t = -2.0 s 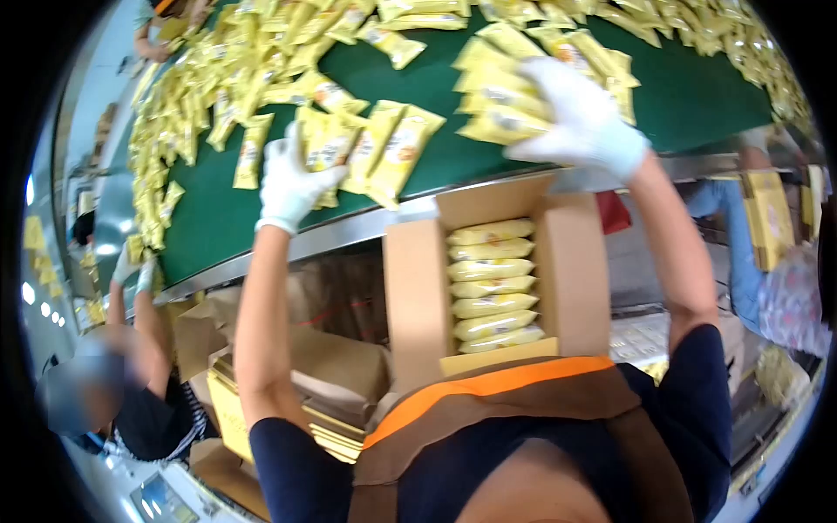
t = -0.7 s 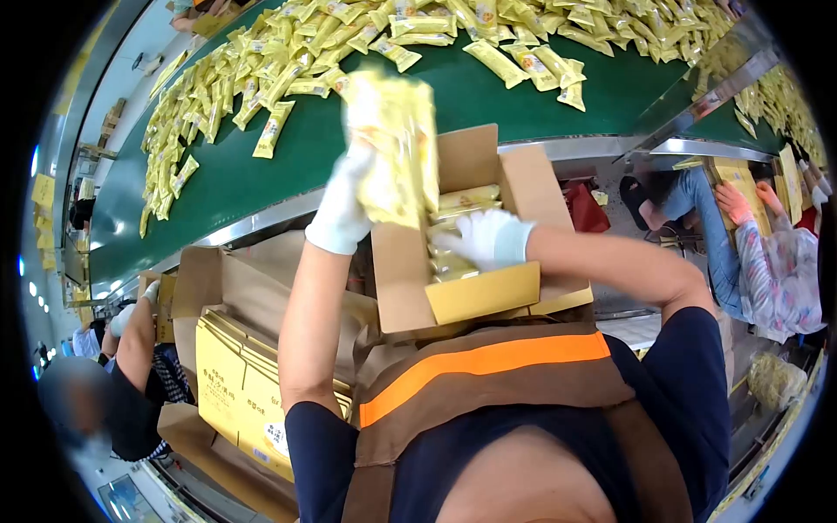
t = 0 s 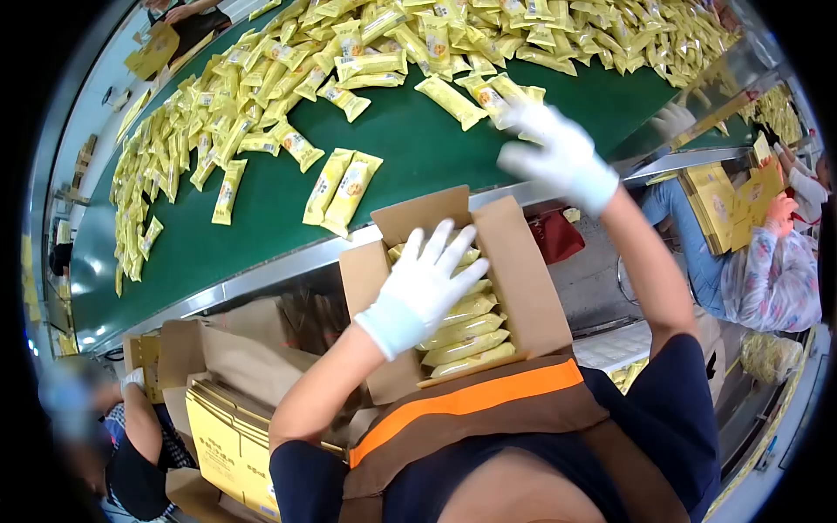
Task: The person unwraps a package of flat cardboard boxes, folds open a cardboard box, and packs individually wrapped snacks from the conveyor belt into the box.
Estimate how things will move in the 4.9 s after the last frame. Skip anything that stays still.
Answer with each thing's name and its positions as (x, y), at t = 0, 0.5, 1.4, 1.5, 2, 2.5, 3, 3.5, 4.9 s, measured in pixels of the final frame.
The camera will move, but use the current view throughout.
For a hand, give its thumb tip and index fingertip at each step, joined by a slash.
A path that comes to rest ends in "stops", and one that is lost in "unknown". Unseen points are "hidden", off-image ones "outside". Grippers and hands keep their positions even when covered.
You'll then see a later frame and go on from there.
yellow cardboard box: (454, 298) (454, 298) (454, 298) (454, 298) (454, 298) (454, 298) (462, 273) (459, 270) hidden
yellow cardboard box: hidden hidden hidden hidden hidden hidden hidden (548, 306) (488, 260)
bunch of yellow snack packets: (445, 277) (443, 253) (443, 253) (443, 253) (443, 253) (443, 253) hidden hidden hidden
bunch of yellow snack packets: (505, 97) (444, 122) (444, 117) (452, 126) (502, 101) (457, 283) (461, 322) (474, 293) hidden
pair of yellow snack packets: (341, 190) (330, 182) (319, 167) (322, 167) (325, 183) (307, 195) (467, 259) (467, 268) hidden
left hand: (446, 282)/(478, 253) (325, 220)/(324, 188) (310, 175)/(302, 159) (317, 178)/(308, 163) (332, 205)/(305, 165) (255, 199)/(322, 166) (464, 282)/(477, 239) (480, 285)/(471, 238) (452, 278)/(457, 243)
right hand: (507, 161)/(504, 122) (456, 135)/(444, 117) (447, 125)/(453, 107) (459, 138)/(455, 109) (507, 74)/(480, 86) (462, 295)/(443, 256) (505, 340)/(474, 308) (515, 273)/(503, 266) unknown

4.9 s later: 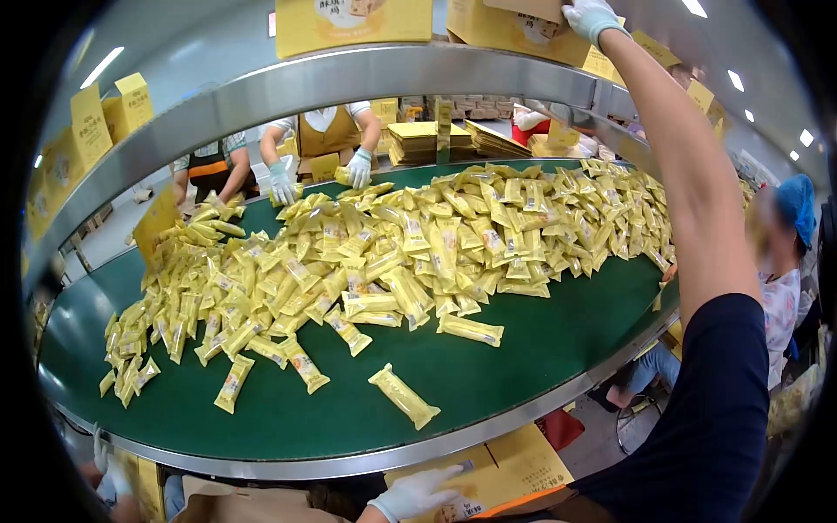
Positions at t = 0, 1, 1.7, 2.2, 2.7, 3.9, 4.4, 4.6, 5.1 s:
yellow cardboard box: (487, 477) (471, 481) (508, 491) (493, 480) (546, 511) (568, 467) (498, 489) (495, 486) (495, 482)
left hand: (457, 494)/(459, 466) (421, 499)/(411, 495) outside/(393, 499) (417, 498)/(406, 472) outside/(465, 463) outside/(464, 504) (495, 507)/(483, 472) (485, 508)/(456, 470) (462, 459)/(455, 431)
right hand: (569, 7)/outside (551, 452)/(549, 436) (614, 465)/(647, 419) (574, 446)/(583, 438) (569, 512)/(567, 504) (610, 507)/(583, 499) (548, 488)/(539, 467) (555, 493)/(544, 468) (560, 413)/(550, 399)

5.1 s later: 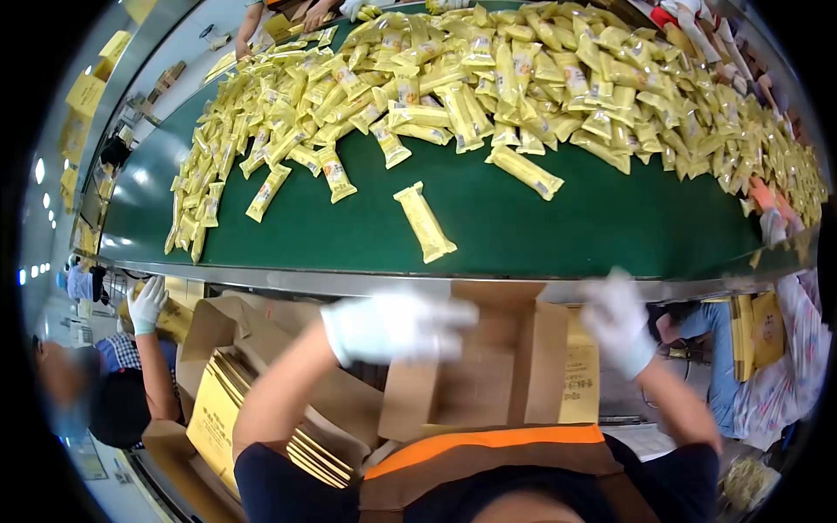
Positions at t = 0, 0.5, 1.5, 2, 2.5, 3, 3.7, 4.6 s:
bunch of yellow snack packets: hidden (359, 164) (367, 168) (442, 188) (427, 172) (412, 200) (436, 183) (462, 225)
bunch of yellow snack packets: hidden hidden hidden (522, 194) (522, 239) (531, 181) (575, 213) (553, 215)
left hand: (441, 320)/(451, 283) (357, 186)/(341, 166) (374, 184)/(369, 173) (433, 224)/(427, 175) (439, 200)/(411, 159) (409, 215)/(389, 186) (443, 217)/(420, 168) (459, 255)/(448, 210)
right hand: (577, 316)/(575, 293) (416, 121)/(428, 88) (543, 150)/(542, 115) (533, 227)/(526, 191) (529, 252)/(539, 228) (522, 200)/(542, 186) (571, 236)/(582, 199) (548, 250)/(562, 210)

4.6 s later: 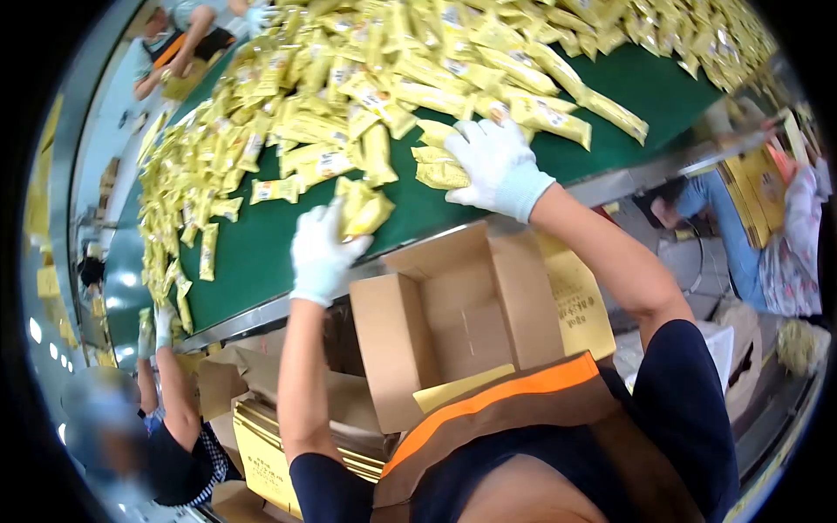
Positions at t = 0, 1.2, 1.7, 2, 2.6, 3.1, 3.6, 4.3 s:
bunch of yellow snack packets: (361, 211) (356, 213) (348, 185) (420, 140) (361, 175) (398, 187) (401, 193) (414, 202)
bunch of yellow snack packets: (445, 160) (504, 158) (494, 178) (492, 178) (489, 176) (492, 178) (511, 153) (530, 165)
left hand: (369, 241)/(343, 201) (369, 241)/(336, 206) (375, 209)/(320, 167) (421, 160)/(384, 111) (370, 199)/(335, 154) (406, 223)/(373, 165) (415, 228)/(381, 168) (419, 245)/(393, 169)
right hand: (454, 199)/(453, 149) (528, 196)/(511, 134) (508, 215)/(501, 158) (506, 214)/(496, 154) (509, 212)/(495, 154) (513, 215)/(500, 161) (528, 193)/(512, 135) (543, 206)/(522, 142)

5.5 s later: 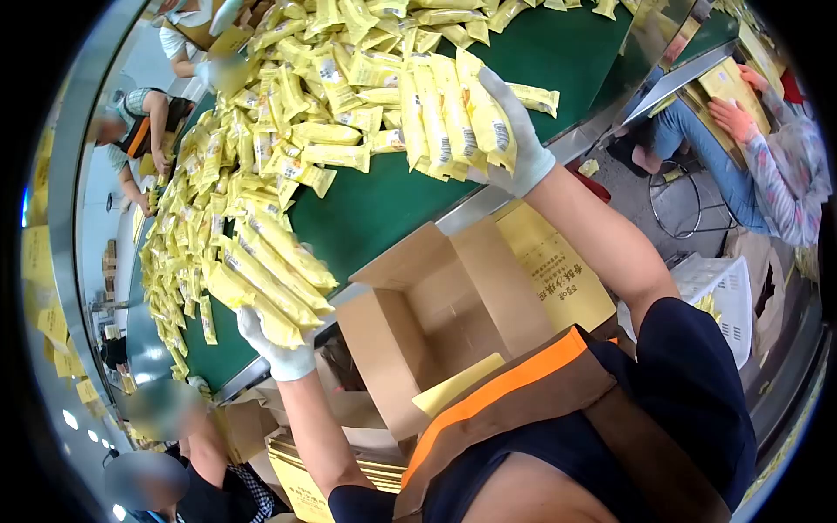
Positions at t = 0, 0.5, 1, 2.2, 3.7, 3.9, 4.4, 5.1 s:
bunch of yellow snack packets: (271, 277) (269, 309) (282, 302) (440, 227) (476, 273) (468, 279) (481, 275) (481, 275)
bunch of yellow snack packets: (452, 112) (435, 136) (468, 277) (473, 326) (498, 320) (510, 325) stops
bunch of yellow snack packets: hidden hidden hidden hidden hidden hidden (328, 172) (378, 177)
bunch of yellow snack packets: hidden hidden hidden hidden hidden hidden (401, 166) (450, 186)
left hand: (235, 309)/(251, 247) (230, 381)/(243, 294) (224, 394)/(248, 297) (443, 334)/(359, 264) (474, 296)/(484, 259) (476, 318)/(494, 269) (384, 198)/(363, 160) (375, 205)/(354, 170)
right hand: (481, 66)/(424, 76) (444, 83)/(389, 95) (500, 317)/(423, 276) (465, 342)/(432, 341) (504, 371)/(498, 362) (445, 256)/(424, 246) (428, 164)/(405, 150) (481, 170)/(477, 156)

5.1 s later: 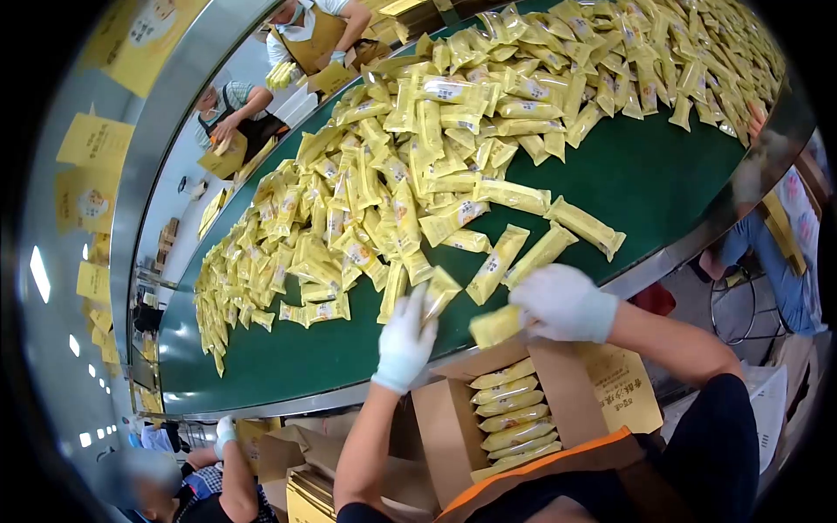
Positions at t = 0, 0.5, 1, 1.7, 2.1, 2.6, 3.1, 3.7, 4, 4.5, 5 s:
bunch of yellow snack packets: (438, 293) (385, 295) (382, 297) (389, 319) (531, 268) (490, 288) (479, 225) (418, 338) (415, 331) (540, 390) (523, 387)
bunch of yellow snack packets: (501, 324) (581, 200) (572, 214) (545, 293) (587, 244) (518, 229) (551, 245) (592, 230) (533, 399) (529, 456) (527, 459)
left hand: (430, 318)/(416, 282) (389, 316)/(370, 289) (385, 313)/(365, 286) (400, 323)/(375, 296) (532, 296)/(517, 253) (500, 321)/(470, 265) (488, 263)/(465, 190) (437, 362)/(393, 315) (426, 351)/(376, 303) (534, 423)/(550, 350) (525, 397)/(548, 365)
right hand: (533, 313)/(532, 300) (581, 201)/(593, 197) (586, 237)/(581, 198) (576, 312)/(548, 273) (594, 269)/(591, 215) (537, 248)/(527, 209) (576, 263)/(538, 213) (607, 260)/(586, 195) (546, 421)/(511, 412) (544, 461)/(513, 451) (565, 447)/(546, 443)

